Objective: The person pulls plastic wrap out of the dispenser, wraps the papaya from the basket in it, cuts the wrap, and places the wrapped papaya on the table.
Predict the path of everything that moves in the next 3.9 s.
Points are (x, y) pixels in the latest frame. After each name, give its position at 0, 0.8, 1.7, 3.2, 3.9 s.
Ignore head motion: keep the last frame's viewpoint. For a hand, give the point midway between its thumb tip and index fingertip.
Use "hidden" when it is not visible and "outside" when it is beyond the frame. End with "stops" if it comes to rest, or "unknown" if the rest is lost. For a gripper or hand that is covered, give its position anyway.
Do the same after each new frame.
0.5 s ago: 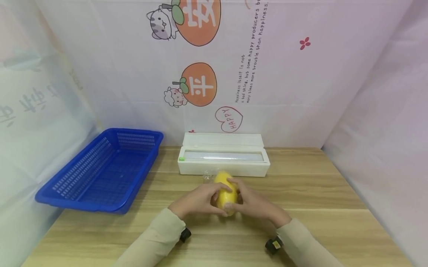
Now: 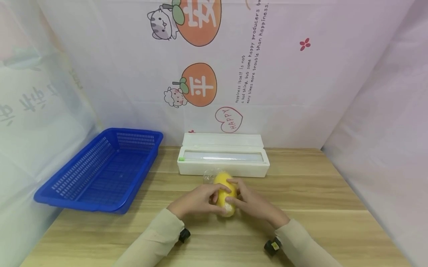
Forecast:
left hand: (232, 202) (223, 189) (231, 181) (232, 179) (230, 177)

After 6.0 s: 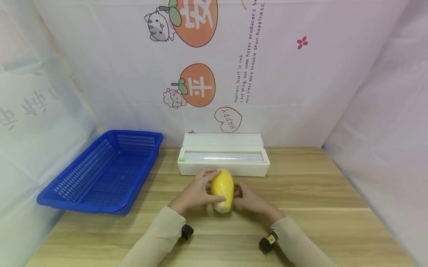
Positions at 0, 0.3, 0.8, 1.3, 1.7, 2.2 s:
left hand: (228, 184) (223, 181) (220, 174) (221, 176) (221, 173) (223, 178)
right hand: (234, 193) (236, 187) (237, 181) (237, 177) (236, 179) (236, 182)

